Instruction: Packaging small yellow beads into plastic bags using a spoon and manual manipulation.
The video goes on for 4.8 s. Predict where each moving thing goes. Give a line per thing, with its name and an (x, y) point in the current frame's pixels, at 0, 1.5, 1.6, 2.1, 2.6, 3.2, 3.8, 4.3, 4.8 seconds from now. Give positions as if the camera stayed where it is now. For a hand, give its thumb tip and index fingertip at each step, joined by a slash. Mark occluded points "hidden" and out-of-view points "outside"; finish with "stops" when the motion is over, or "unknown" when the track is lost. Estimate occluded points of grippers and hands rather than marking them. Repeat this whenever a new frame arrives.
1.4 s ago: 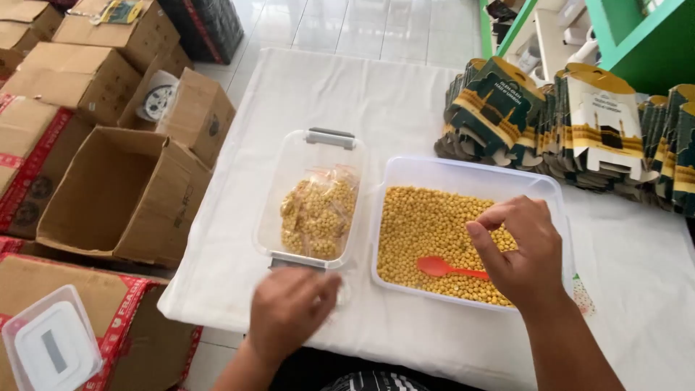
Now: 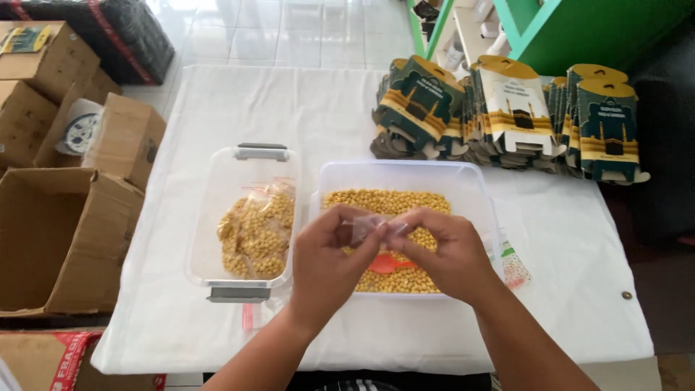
small clear zip bag: (375, 229) (406, 209) (406, 209) (396, 205) (392, 216) (395, 224) (409, 220) (398, 221) (399, 225)
left hand: (389, 226)/(376, 220) (400, 224)/(397, 220) (398, 223)/(398, 223) (405, 225)/(395, 225) (395, 222)/(387, 233) (392, 234)/(380, 244) (403, 232)/(415, 203) (402, 233)/(405, 203) (401, 228)/(404, 212)
right hand: (385, 244)/(388, 235) (399, 217)/(401, 228) (397, 217)/(400, 226) (393, 222)/(396, 230) (393, 221)/(404, 232) (407, 220)/(411, 231) (407, 220)/(410, 225) (400, 217)/(406, 230) (394, 219)/(409, 231)

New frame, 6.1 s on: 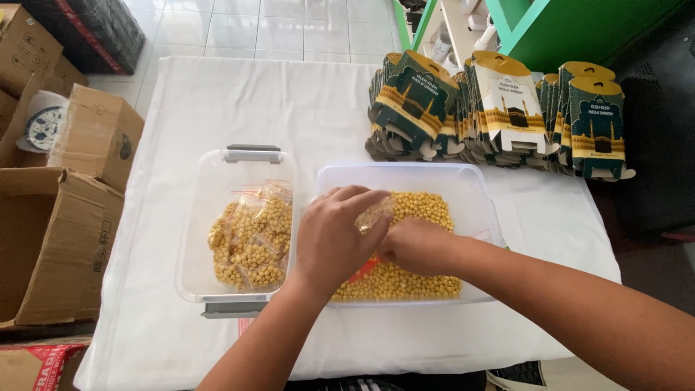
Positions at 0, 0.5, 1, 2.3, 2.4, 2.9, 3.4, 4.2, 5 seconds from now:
red plastic spoon: (367, 266) (377, 272) (405, 245) (401, 244) (395, 263) (419, 255) (417, 223) hidden (429, 242)
small clear zip bag: (372, 215) (375, 213) (377, 219) (377, 217) (377, 219) (378, 221) (382, 233) (376, 216) (379, 225)
left hand: (390, 217)/(387, 197) (389, 224)/(387, 199) (388, 226)/(389, 203) (385, 225)/(381, 201) (385, 225)/(381, 204) (386, 229)/(382, 205) (388, 236)/(385, 215) (389, 223)/(378, 205) (390, 232)/(384, 212)
right hand: (387, 254)/(390, 261) (397, 263)/(399, 270) (423, 237)/(417, 250) (415, 236)/(414, 245) (407, 249)/(409, 256) (438, 241)/(432, 254) (426, 214)/(444, 234) (395, 252)/(398, 252) (457, 237)/(454, 253)

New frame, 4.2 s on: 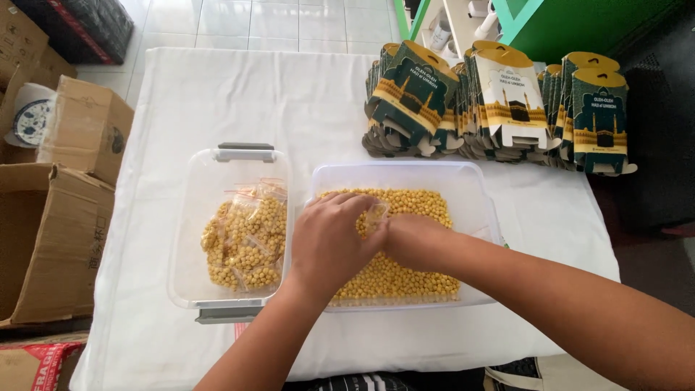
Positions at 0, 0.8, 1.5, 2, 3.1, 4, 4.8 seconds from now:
red plastic spoon: hidden (426, 243) (434, 201) (387, 261) (417, 224) (387, 259) (387, 259)
small clear zip bag: (372, 216) (375, 225) (377, 228) (373, 219) (376, 232) (385, 207) (389, 215)
left hand: (386, 224)/(374, 205) (387, 233)/(381, 212) (385, 236)/(378, 218) (384, 224)/(372, 211) (390, 241)/(385, 219) (401, 211)/(383, 205) (383, 205)/(384, 202)
right hand: (392, 250)/(395, 250) (455, 239)/(452, 255) (457, 196)/(469, 220) (411, 256)/(409, 262) (434, 219)/(454, 240) (382, 221)/(394, 226) (403, 208)/(405, 208)

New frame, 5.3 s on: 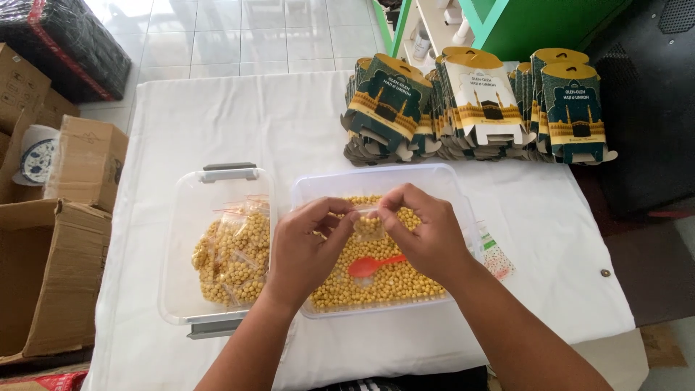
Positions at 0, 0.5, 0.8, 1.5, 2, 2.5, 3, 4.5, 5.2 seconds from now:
small clear zip bag: (368, 222) (366, 226) (366, 230) (365, 229) (360, 224) (285, 221) (212, 219) stops
small clear zip bag: hidden hidden hidden hidden hidden hidden (264, 340) (355, 211) (382, 201)
left hand: (354, 214)/(355, 213) (355, 218)/(357, 215) (359, 219)/(359, 217) (357, 221)/(356, 223) (345, 213)/(343, 214) (209, 206)/(204, 191) (266, 356)/(258, 337) (364, 203)/(354, 198) (375, 222)/(376, 219)
right hand: (378, 212)/(379, 215) (373, 216)/(374, 217) (368, 220)/(371, 221) (369, 220)/(375, 224) (371, 215)/(375, 215) (356, 228)/(370, 224) (365, 242)/(376, 239) (387, 210)/(382, 214) (367, 226)/(372, 226)

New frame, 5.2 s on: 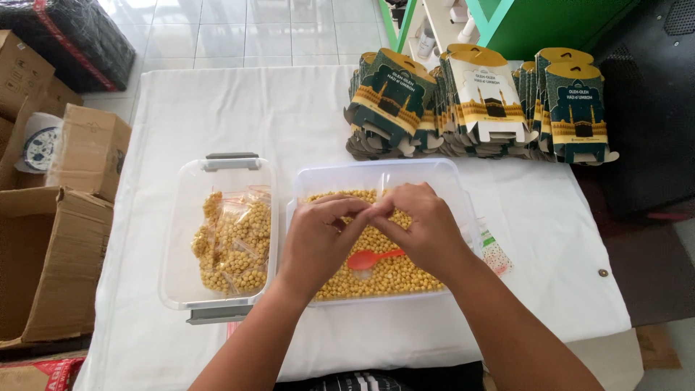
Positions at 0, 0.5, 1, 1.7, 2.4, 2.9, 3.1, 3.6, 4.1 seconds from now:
small clear zip bag: (381, 193) (371, 198) (371, 207) (367, 212) (360, 207) (379, 210) (378, 215) (378, 220) (378, 221)
left hand: (374, 214)/(375, 210) (366, 206)/(366, 206) (371, 212)/(372, 209) (367, 217)/(363, 224) (373, 229)/(365, 231) (375, 229)/(383, 195) (377, 227)/(382, 203) (382, 225)/(384, 209) (381, 232)/(384, 210)
right hand: (366, 218)/(371, 218) (365, 213)/(377, 222) (366, 216)/(374, 224) (367, 214)/(372, 224) (374, 214)/(384, 226) (374, 215)/(379, 217) (374, 213)/(386, 227) (378, 214)/(394, 230) (376, 216)/(384, 222)

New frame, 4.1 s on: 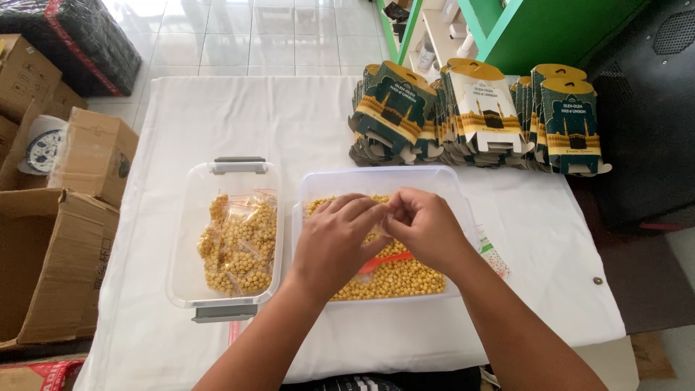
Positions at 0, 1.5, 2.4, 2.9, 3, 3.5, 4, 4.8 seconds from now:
red plastic spoon: (380, 261) (359, 287) (411, 220) (417, 205) (390, 225) (348, 273) (383, 263) (408, 221)
small clear zip bag: (381, 223) (355, 211) (371, 230) (357, 215) (359, 211) (351, 204) (359, 217) (372, 234)
left hand: (384, 234)/(388, 212) (374, 215)/(364, 190) (384, 242)/(378, 216) (373, 220)/(366, 192) (373, 220)/(366, 187) (369, 214)/(355, 182) (375, 226)/(369, 196) (380, 244)/(376, 219)
right hand: (379, 218)/(387, 224) (378, 286)/(379, 288) (416, 218)/(432, 230) (435, 200)/(433, 210) (412, 228)/(406, 230) (362, 273)/(365, 272) (403, 260)/(402, 265) (414, 215)/(433, 233)

